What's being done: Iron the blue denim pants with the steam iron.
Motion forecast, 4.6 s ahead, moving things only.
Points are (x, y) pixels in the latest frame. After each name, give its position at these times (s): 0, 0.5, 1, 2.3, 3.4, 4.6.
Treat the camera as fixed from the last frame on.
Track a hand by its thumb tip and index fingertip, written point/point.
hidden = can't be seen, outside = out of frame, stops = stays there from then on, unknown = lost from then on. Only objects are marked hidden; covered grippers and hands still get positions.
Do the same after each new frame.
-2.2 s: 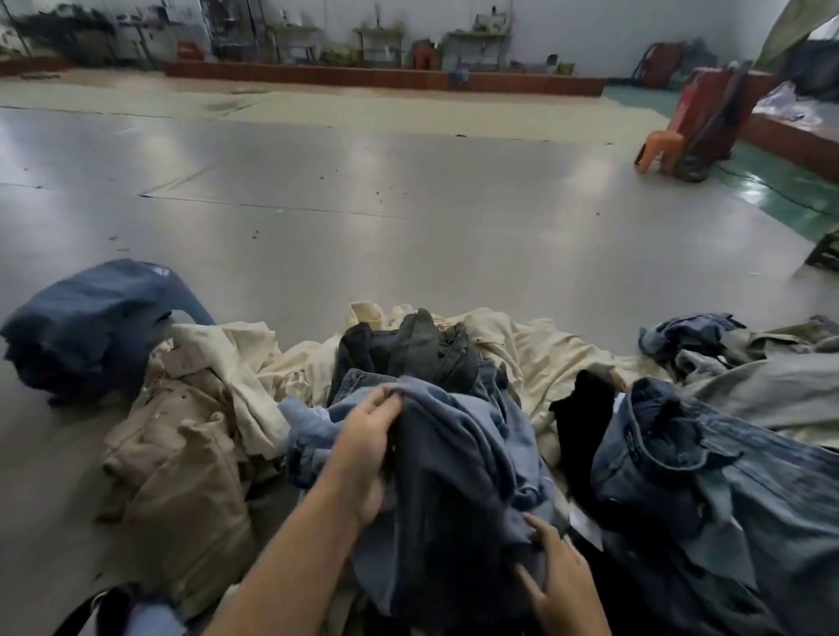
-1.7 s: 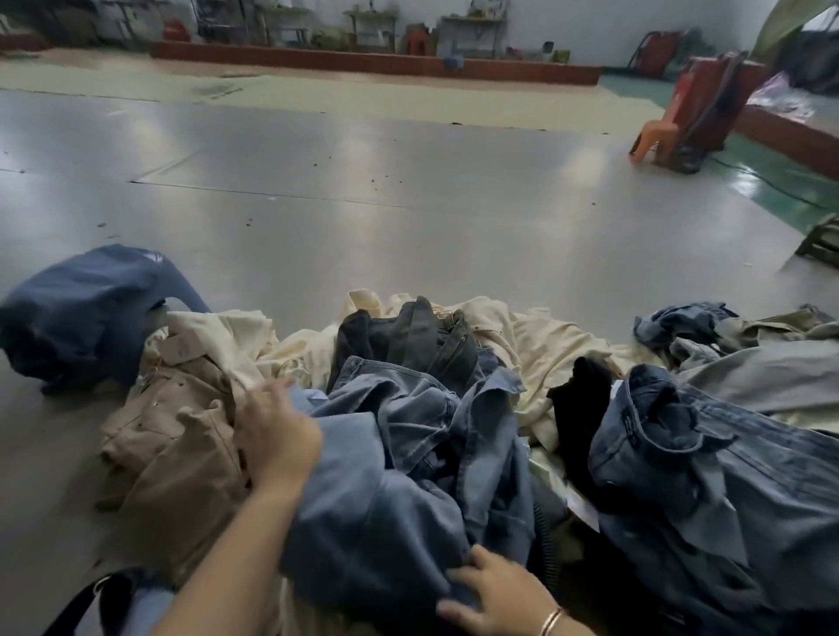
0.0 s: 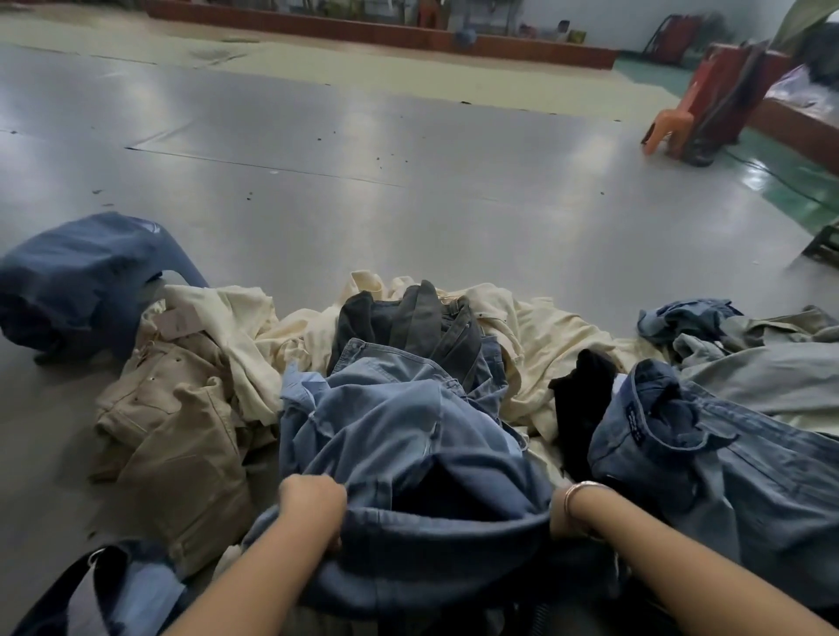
light blue denim pants: (406, 479) (423, 422) (444, 349) (432, 432) (405, 424) (417, 437)

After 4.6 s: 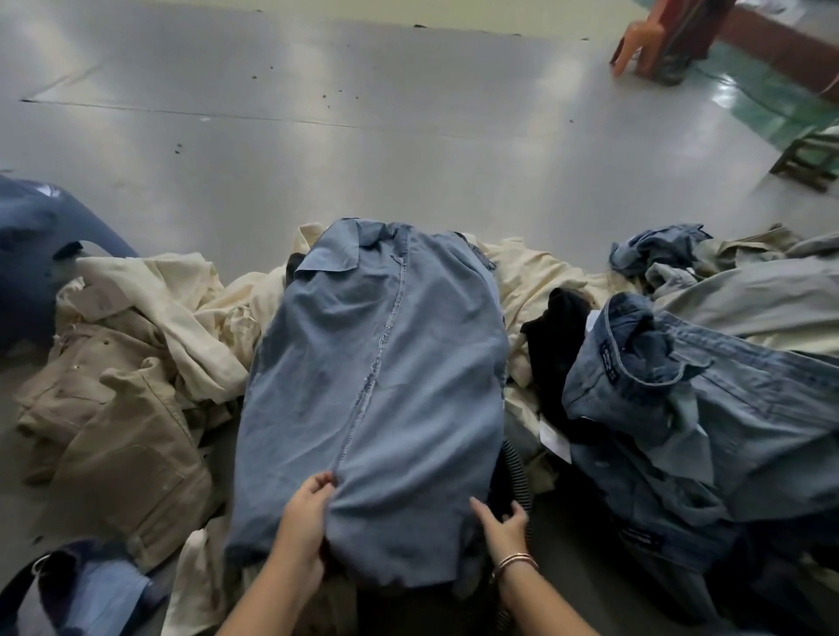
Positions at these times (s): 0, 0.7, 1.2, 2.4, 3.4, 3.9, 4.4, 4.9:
light blue denim pants: (380, 400) (362, 392) (351, 385) (366, 394) (365, 388) stops
black steam iron with hose: hidden (470, 397) (453, 388) (524, 501) (495, 504) (455, 520) (513, 412) (478, 461)
left hand: (337, 486)/(345, 481) (354, 465)/(365, 455) (310, 459)/(309, 449) (383, 488)/(389, 517) (345, 479)/(331, 522) (364, 483)/(355, 517) (346, 471)/(333, 512) (351, 459)/(353, 499)
right hand: (467, 510)/(502, 506) (465, 497)/(439, 489) (448, 406)/(463, 390) (507, 526)/(517, 538) (474, 544)/(479, 550) (429, 571)/(436, 562) (489, 435)/(501, 453) (456, 505)/(473, 503)

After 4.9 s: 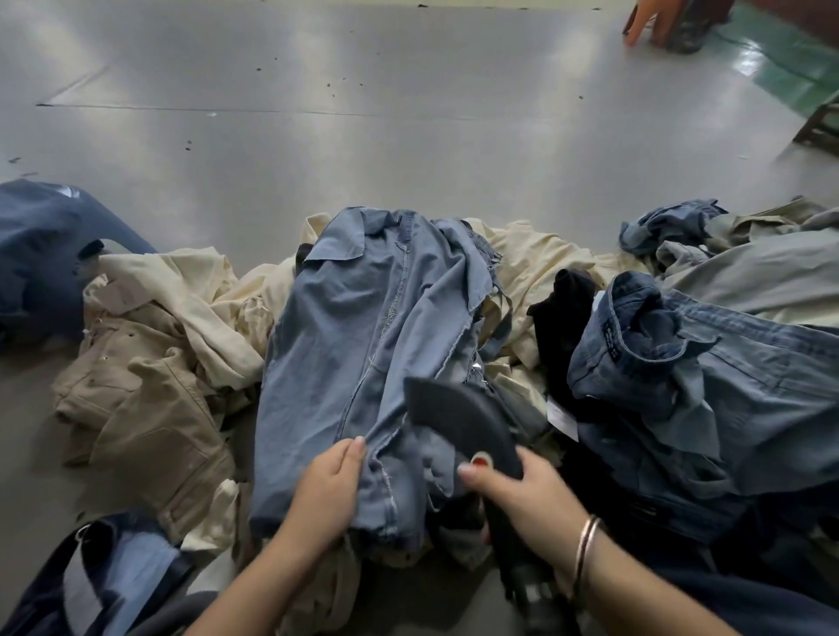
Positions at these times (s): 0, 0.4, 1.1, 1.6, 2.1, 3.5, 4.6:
black steam iron with hose: (475, 433) (457, 477) (494, 416) (509, 406) (518, 396) (502, 349) (516, 346)
left hand: (359, 436)/(361, 472) (370, 429)/(387, 450) (385, 417)/(408, 455) (384, 415)/(406, 449) (398, 414)/(400, 456) (290, 476)/(277, 494) (369, 389)/(371, 398)
right hand: (456, 475)/(472, 473) (437, 524)/(454, 506) (472, 461)/(487, 459) (490, 444)/(503, 444) (497, 422)/(510, 431) (490, 369)/(500, 384) (495, 356)/(507, 373)

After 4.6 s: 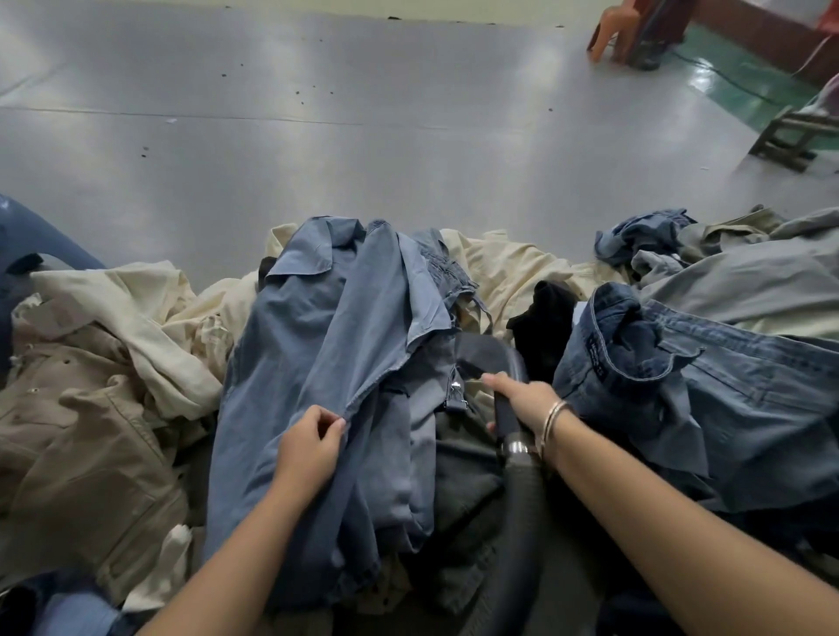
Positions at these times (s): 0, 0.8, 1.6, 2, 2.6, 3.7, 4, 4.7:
light blue denim pants: (334, 400) (353, 419) (336, 421) (338, 419) (354, 421) (344, 424) (331, 422) (340, 444)
black steam iron with hose: (498, 367) (492, 366) (418, 345) (384, 394) (415, 362) (379, 382) (372, 339) (438, 342)
left hand: (339, 420)/(340, 429) (396, 432)/(383, 404) (352, 496)/(347, 508) (355, 496)/(352, 510) (351, 414)/(341, 420) (349, 457)/(349, 470) (353, 458)/(352, 471) (367, 551)/(364, 540)
right hand: (476, 379)/(489, 397) (473, 393)/(487, 404) (394, 369)/(429, 367) (372, 419)/(403, 416) (409, 384)/(424, 366) (374, 400)/(389, 390) (360, 351)/(381, 342) (433, 360)/(441, 349)

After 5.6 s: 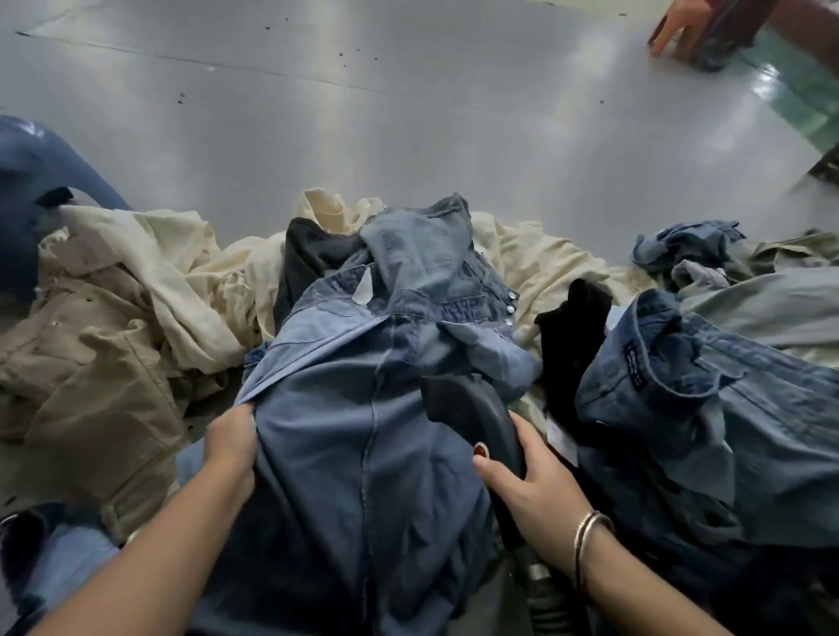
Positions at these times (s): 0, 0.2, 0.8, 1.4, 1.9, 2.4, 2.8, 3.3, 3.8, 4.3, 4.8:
light blue denim pants: (367, 439) (369, 443) (353, 442) (360, 449) (354, 445) (361, 441) (367, 449) (379, 444) (385, 431) (386, 480) (401, 523)
black steam iron with hose: (480, 422) (466, 449) (430, 380) (422, 398) (436, 401) (512, 311) (550, 413) (575, 401) (574, 397) (624, 401) (617, 466)
left hand: (258, 403)/(263, 407) (248, 429)/(229, 415) (381, 600)/(405, 526) (394, 543)/(414, 478) (394, 541)/(413, 476) (388, 540)/(413, 479) (329, 391)/(295, 352) (346, 340)/(344, 325) (387, 336)/(366, 336) (385, 390)/(389, 412) (403, 361)/(453, 366)
right hand: (472, 455)/(477, 413) (461, 489)/(468, 454) (421, 405)/(437, 370) (413, 430)/(427, 384) (425, 437)/(434, 391) (500, 334)/(510, 321) (543, 448)/(551, 430) (567, 441)/(582, 409) (575, 458)/(579, 400) (622, 469)/(624, 392) (602, 584)/(604, 426)

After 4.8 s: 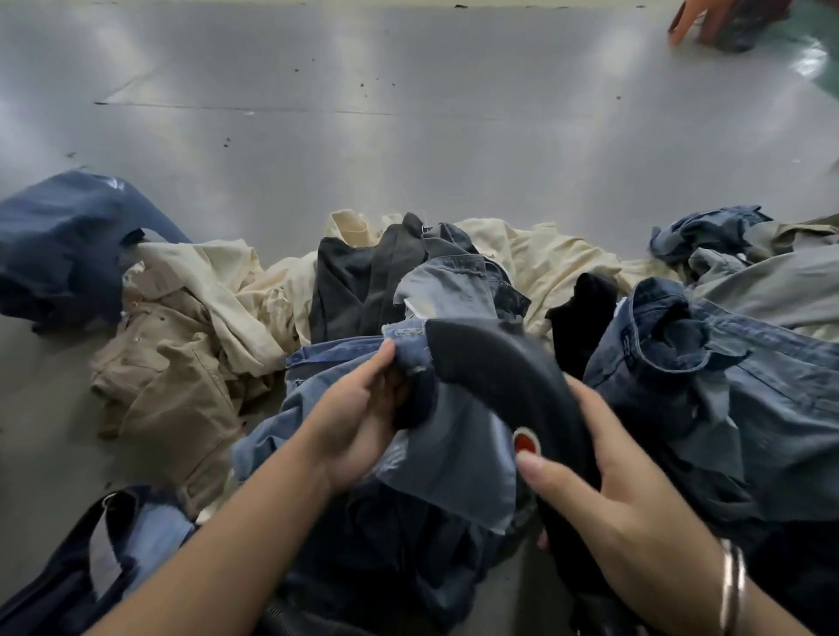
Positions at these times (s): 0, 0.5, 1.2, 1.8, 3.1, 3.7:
light blue denim pants: (400, 466) (401, 469) (413, 472) (418, 475) (421, 465) (408, 437)
black steam iron with hose: (524, 393) (510, 373) (527, 359) (527, 412) (536, 347) (562, 349)
left hand: (397, 342)/(439, 346) (412, 341)/(450, 347) (386, 323)/(483, 355) (447, 427)/(474, 379) (427, 431)/(460, 391) (353, 395)/(363, 369)
right hand: (511, 470)/(518, 368) (504, 428)/(509, 344) (519, 423)/(523, 330) (525, 479)/(522, 379) (521, 380)/(526, 336) (550, 382)/(559, 337)

